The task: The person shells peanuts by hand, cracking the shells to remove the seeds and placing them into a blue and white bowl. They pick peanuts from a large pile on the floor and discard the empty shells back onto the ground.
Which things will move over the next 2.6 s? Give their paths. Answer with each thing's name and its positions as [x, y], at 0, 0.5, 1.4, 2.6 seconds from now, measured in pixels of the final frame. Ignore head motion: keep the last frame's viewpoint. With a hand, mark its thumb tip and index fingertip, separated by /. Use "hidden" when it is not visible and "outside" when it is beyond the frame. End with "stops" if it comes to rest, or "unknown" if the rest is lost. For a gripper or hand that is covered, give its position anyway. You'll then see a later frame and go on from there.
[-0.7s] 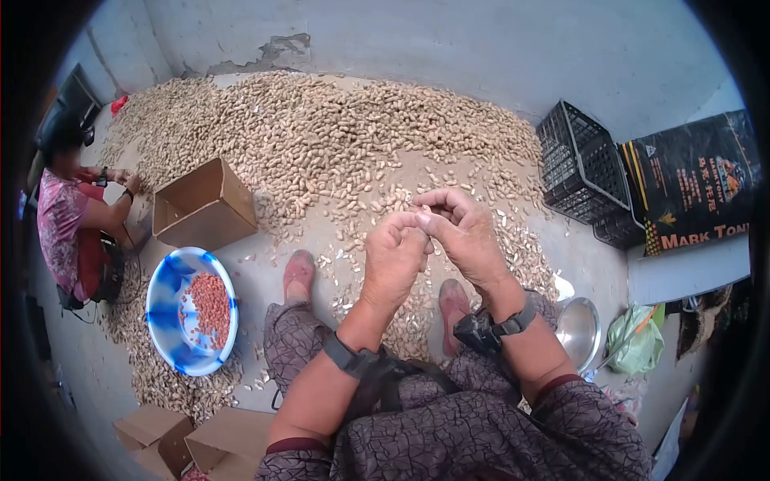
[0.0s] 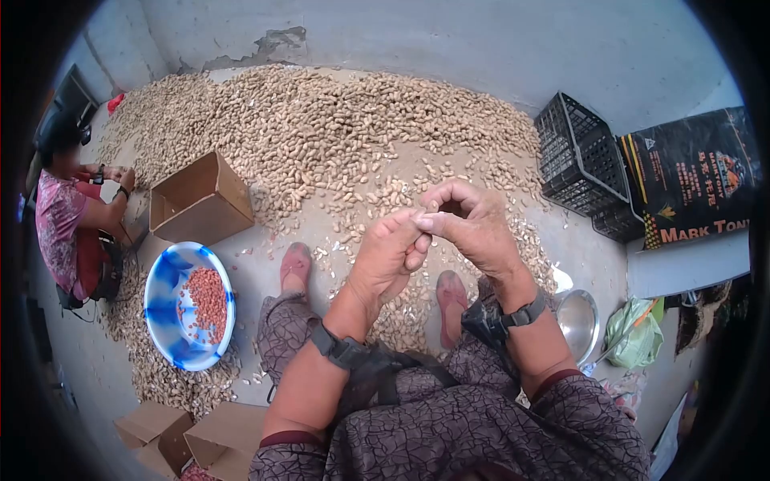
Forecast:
peanut pod: [427, 210] [425, 213] [426, 209] [418, 225]
left hand: [423, 216]/[432, 223] [424, 218]/[427, 240] [411, 205]/[418, 200] [412, 217]/[416, 221]
right hand: [426, 216]/[431, 212] [425, 217]/[438, 223] [429, 219]/[438, 221] [429, 218]/[418, 227]

